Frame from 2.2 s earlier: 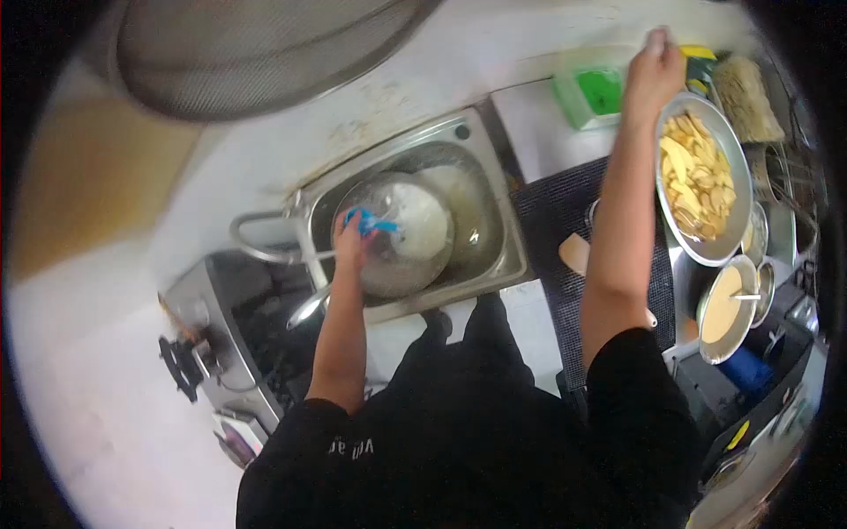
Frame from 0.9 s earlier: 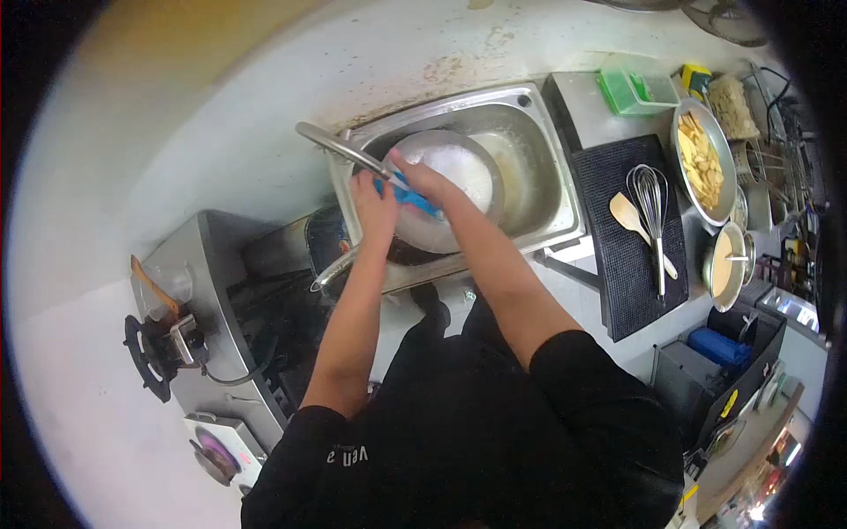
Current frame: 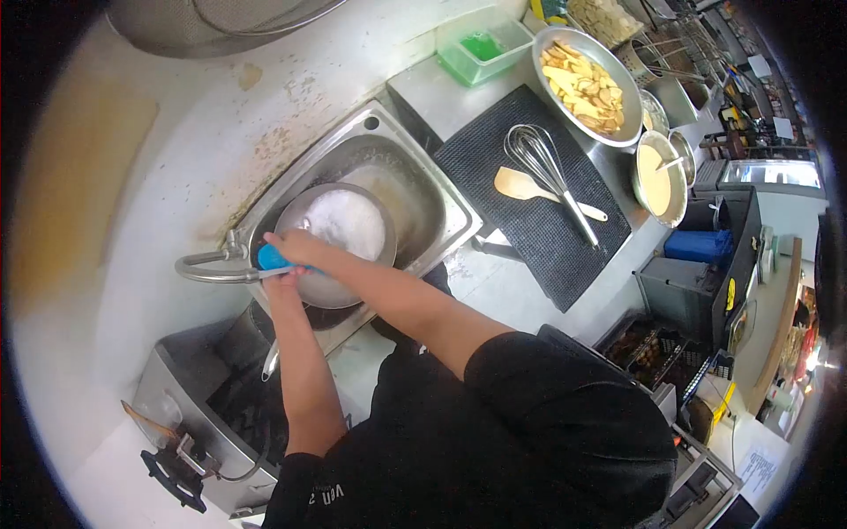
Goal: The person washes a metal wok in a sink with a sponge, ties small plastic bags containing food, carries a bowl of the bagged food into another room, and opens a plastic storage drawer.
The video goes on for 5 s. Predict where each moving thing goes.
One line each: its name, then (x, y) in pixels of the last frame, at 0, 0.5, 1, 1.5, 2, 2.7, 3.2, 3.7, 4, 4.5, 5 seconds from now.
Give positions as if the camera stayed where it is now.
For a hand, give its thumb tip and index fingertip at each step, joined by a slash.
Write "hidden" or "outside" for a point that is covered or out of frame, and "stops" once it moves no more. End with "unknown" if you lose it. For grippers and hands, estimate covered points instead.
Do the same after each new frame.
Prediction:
metal wok: (336, 245) (336, 245) (331, 247) (324, 250) (286, 285) (316, 210) (383, 148) (323, 216) (304, 254) (315, 264) (311, 254)
blue silicone spatula: (279, 259) (479, 170) (516, 167) stops
left hand: (260, 242)/(284, 241) (299, 225)/(295, 228) (299, 312)/(285, 293) (303, 316)/(296, 321) (280, 361)/(283, 369) (263, 267)/(278, 295) (284, 252)/(289, 262) (284, 314)/(272, 330) (283, 352)/(273, 365) (298, 350)/(285, 353) (293, 339)/(278, 340)
right hand: (264, 240)/(282, 266) (472, 194)/(467, 170) (366, 254)/(352, 235) (292, 298)/(315, 289) (259, 219)/(272, 209) (308, 131)/(320, 149) (404, 53)/(402, 78) (337, 135)/(339, 151) (306, 175)/(307, 185) (319, 205)/(322, 201) (292, 260)/(284, 269)

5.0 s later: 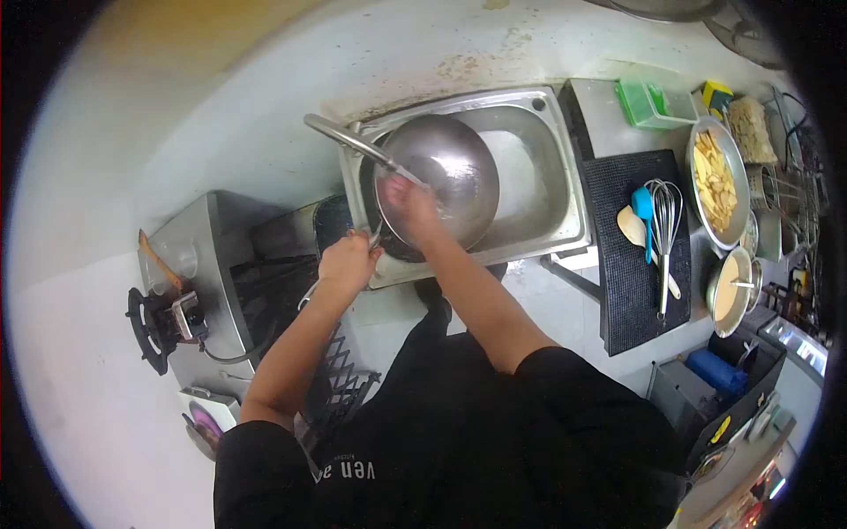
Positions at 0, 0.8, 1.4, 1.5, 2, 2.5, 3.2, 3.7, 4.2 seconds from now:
metal wok: (437, 184) (441, 183) (446, 184) (450, 188) (434, 193) (396, 201) (468, 177) (436, 198) (428, 192)
left hand: (381, 251)/(362, 245) (384, 253)/(369, 250) (391, 250)/(378, 246) (391, 250)/(378, 246) (384, 254)/(379, 259) (364, 290)/(356, 291) (396, 241)/(379, 242) (385, 267)/(367, 266) (376, 262)/(363, 264)
right hand: (407, 180)/(392, 184) (455, 158)/(457, 158) (443, 174)/(447, 173) (390, 195)/(394, 201) (396, 184)/(399, 160) (435, 126)/(440, 142) (511, 104)/(492, 116) (421, 174)/(407, 163) (420, 251)/(426, 243)

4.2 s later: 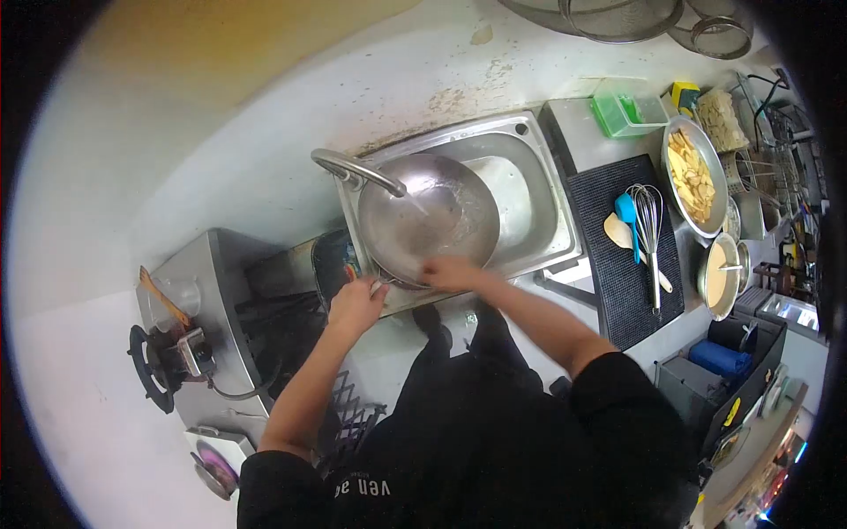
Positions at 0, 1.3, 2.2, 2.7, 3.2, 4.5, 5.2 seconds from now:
metal wok: (429, 220) (430, 254) (648, 242) (669, 250) (664, 251) (659, 282) hidden
left hand: (385, 289)/(372, 291) (460, 295)/(469, 313) (361, 148)/(364, 147) (541, 240)/(536, 202) (596, 253)/(612, 216) (602, 363)/(595, 332) (650, 404)/(657, 378)
right hand: (424, 276)/(428, 269) (444, 296)/(460, 306) (640, 322)/(637, 344) (657, 314)/(653, 326) (658, 311)/(654, 321) (629, 468)/(637, 463) outside

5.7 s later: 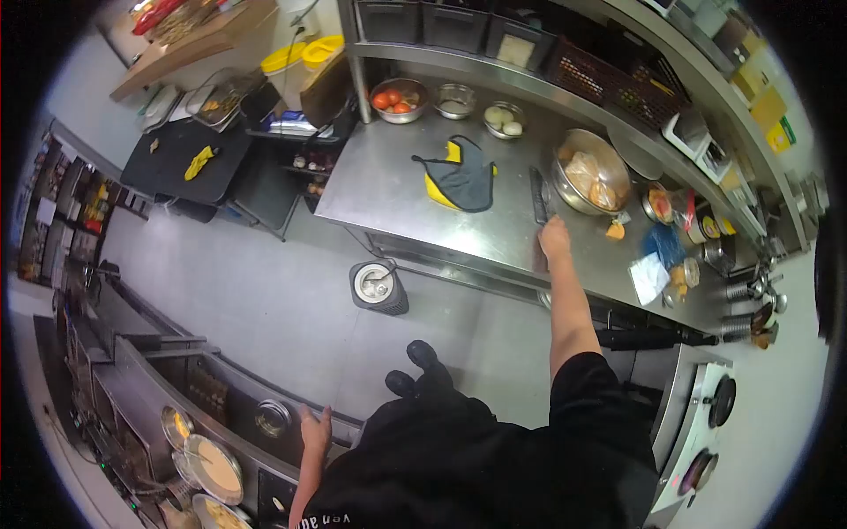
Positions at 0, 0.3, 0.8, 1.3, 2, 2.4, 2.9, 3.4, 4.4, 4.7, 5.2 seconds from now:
bunch of utensils (knife, grater, spoon): (540, 205) (539, 211) (402, 182) (389, 173) (387, 189) stops
small clear bag of orange food: hidden hidden hidden hidden (687, 273) (687, 273) (687, 273) (686, 273) (727, 267) (733, 254) (716, 211)
left hand: (327, 409)/(304, 407) (321, 422)/(298, 420) (324, 410)/(298, 406) (318, 416)/(292, 412) (354, 294)/(322, 281) (578, 232)/(578, 205) (624, 246)/(629, 219) (685, 246)/(678, 246) (740, 251)/(737, 249) (739, 244)/(741, 216) (715, 242)/(711, 220)
right hand: (548, 227)/(556, 219) (538, 239)/(551, 227) (423, 208)/(422, 192) (405, 192)/(404, 174) (630, 288)/(641, 276) (656, 277)/(656, 295) (691, 311)/(704, 313) (701, 272)/(689, 276) (732, 260)/(742, 247) (739, 237)/(740, 233) (728, 206)/(731, 207)

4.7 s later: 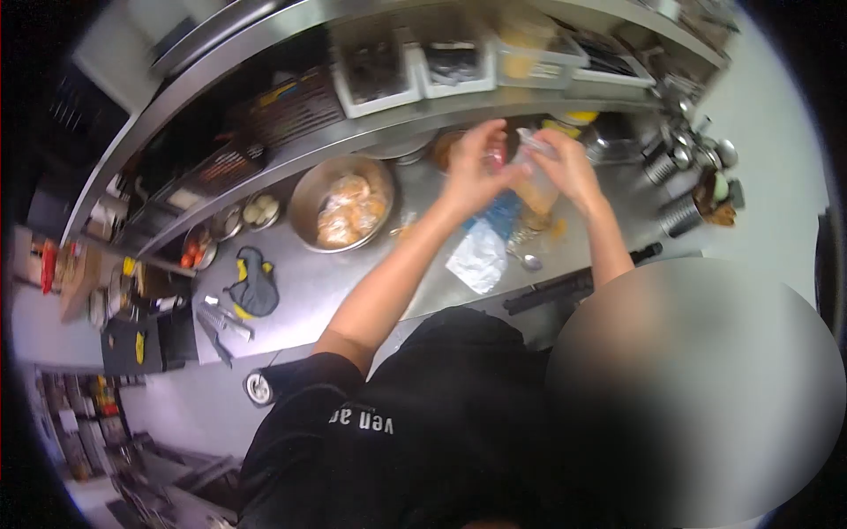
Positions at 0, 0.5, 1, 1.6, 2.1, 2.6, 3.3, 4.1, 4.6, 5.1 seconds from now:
small clear bag of orange food: (533, 186) (434, 165) (423, 219) (400, 199) (409, 235) (403, 243) (343, 252) (366, 224) (391, 286) (393, 273)
left hand: (523, 170)/(502, 124) (480, 197)/(461, 169) (447, 182)/(451, 190) (422, 184)/(406, 163) (443, 170)/(441, 194) (452, 190)/(447, 184) (378, 194)/(382, 195) (348, 212)/(350, 207) (386, 291)/(388, 288) (395, 284)/(396, 273)
right hand: (530, 153)/(533, 142) (420, 155)/(439, 144) (355, 140)/(393, 122) (322, 151)/(363, 129) (368, 205)/(388, 149) (327, 180)/(383, 141) (391, 222)/(352, 165) (383, 236)/(388, 249) (398, 271)/(409, 284) (405, 289)/(409, 292)

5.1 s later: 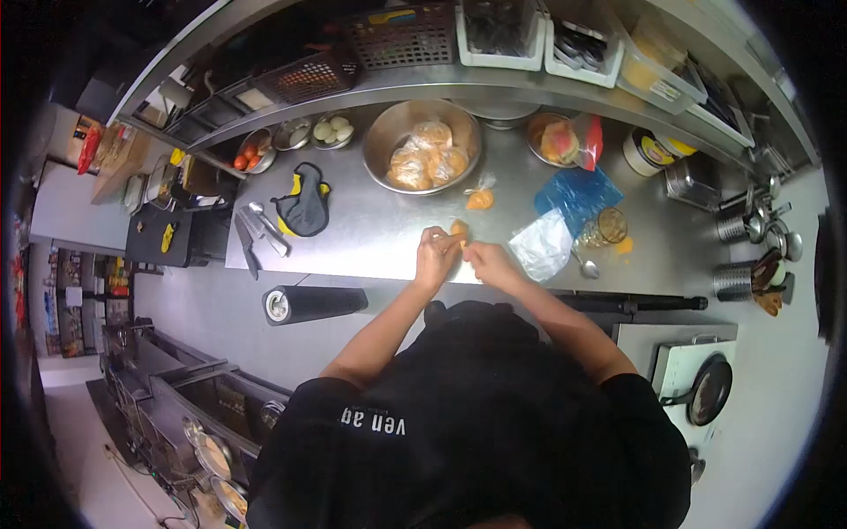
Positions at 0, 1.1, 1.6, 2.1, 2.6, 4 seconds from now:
small clear bag of orange food: (458, 233) (457, 240) (453, 246) (466, 242) (479, 238) (434, 155)
small knotted bag of orange food: (480, 197) (480, 197) (480, 197) (480, 197) (480, 197) (435, 155)
large steel bowl of bagged food: (422, 147) (422, 147) (422, 147) (422, 147) (422, 147) (410, 164)
left hand: (457, 245)/(462, 235) (456, 246)/(441, 237) (449, 250)/(441, 241) (458, 238)/(460, 234) (461, 234)/(462, 215) (401, 204)/(405, 192)
right hand: (467, 254)/(469, 258) (460, 252)/(458, 243) (461, 257)/(455, 252) (467, 247)/(469, 249) (477, 238)/(475, 234) (437, 151)/(447, 148)

